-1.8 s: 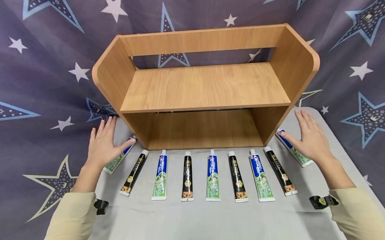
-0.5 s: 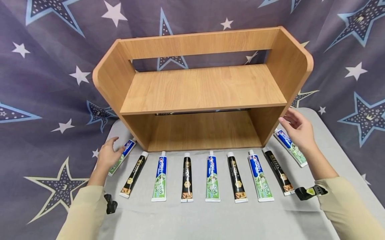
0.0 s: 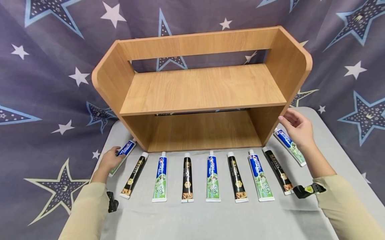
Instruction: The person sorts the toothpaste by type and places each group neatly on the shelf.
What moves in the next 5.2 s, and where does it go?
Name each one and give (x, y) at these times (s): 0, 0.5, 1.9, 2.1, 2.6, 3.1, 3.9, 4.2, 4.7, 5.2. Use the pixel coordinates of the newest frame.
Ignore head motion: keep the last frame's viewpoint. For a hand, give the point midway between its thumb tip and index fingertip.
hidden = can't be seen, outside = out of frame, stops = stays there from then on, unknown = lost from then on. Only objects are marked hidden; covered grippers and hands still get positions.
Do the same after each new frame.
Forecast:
blue and green toothpaste tube: (123, 156) (123, 155) (124, 157) (122, 163) (121, 167) (130, 168) (144, 159) (148, 156) (151, 154) (153, 153)
left hand: (119, 151) (120, 153) (123, 158) (120, 161) (120, 164) (131, 163) (144, 155) (148, 153) (149, 149) (152, 147)

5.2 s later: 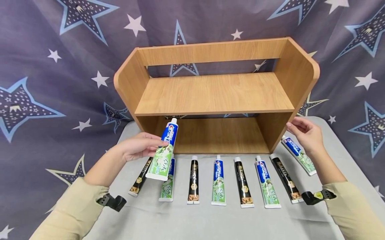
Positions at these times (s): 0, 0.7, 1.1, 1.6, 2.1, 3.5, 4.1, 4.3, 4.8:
blue and green toothpaste tube: (165, 151) (168, 125) (167, 104) (165, 85) (166, 90) (169, 93) stops
left hand: (164, 145) (167, 119) (164, 99) (162, 82) (164, 86) (156, 84) (157, 92) (157, 96) (151, 116)

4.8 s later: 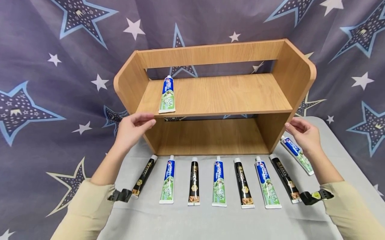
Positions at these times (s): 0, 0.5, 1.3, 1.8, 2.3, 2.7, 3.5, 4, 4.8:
black and gold toothpaste tube: (144, 177) (144, 177) (144, 177) (143, 177) (146, 177) (146, 177) (158, 172) (165, 162) (177, 139)
left hand: (151, 118) (150, 141) (144, 165) (143, 168) (145, 172) (145, 172) (157, 166) (164, 157) (172, 136)

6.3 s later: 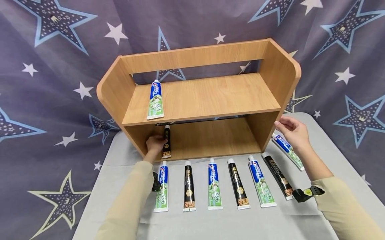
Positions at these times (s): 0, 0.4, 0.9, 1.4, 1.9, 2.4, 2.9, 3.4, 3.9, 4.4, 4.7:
blue and green toothpaste tube: (162, 187) (162, 187) (162, 187) (162, 187) (163, 187) (165, 186) (165, 184) (171, 179) (177, 174) (184, 168) (188, 164)
left hand: (161, 139) (160, 144) (160, 154) (159, 167) (159, 175) (164, 178) (163, 176) (169, 170) (175, 164) (181, 157) (187, 153)

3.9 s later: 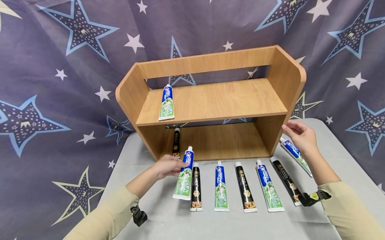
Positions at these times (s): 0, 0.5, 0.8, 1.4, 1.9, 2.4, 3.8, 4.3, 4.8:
blue and green toothpaste tube: (185, 174) (192, 168) (196, 164) (198, 142) (195, 114) (191, 106) (190, 100) (193, 100) (186, 101)
left hand: (183, 164) (189, 157) (195, 152) (196, 132) (192, 105) (186, 99) (185, 93) (186, 92) (181, 92)

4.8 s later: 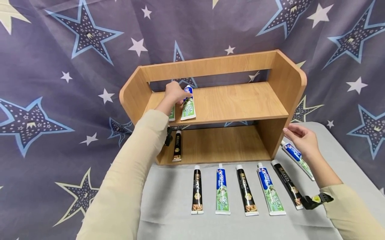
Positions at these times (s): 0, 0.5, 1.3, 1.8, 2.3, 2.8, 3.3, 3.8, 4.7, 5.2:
black and gold toothpaste tube: (197, 190) (197, 190) (197, 190) (197, 190) (197, 189) (199, 189) (199, 190) (198, 188) (196, 158) (194, 144)
left hand: (183, 95) (183, 100) (190, 147) (187, 171) (192, 180) (196, 182) (196, 183) (196, 181) (193, 153) (192, 139)

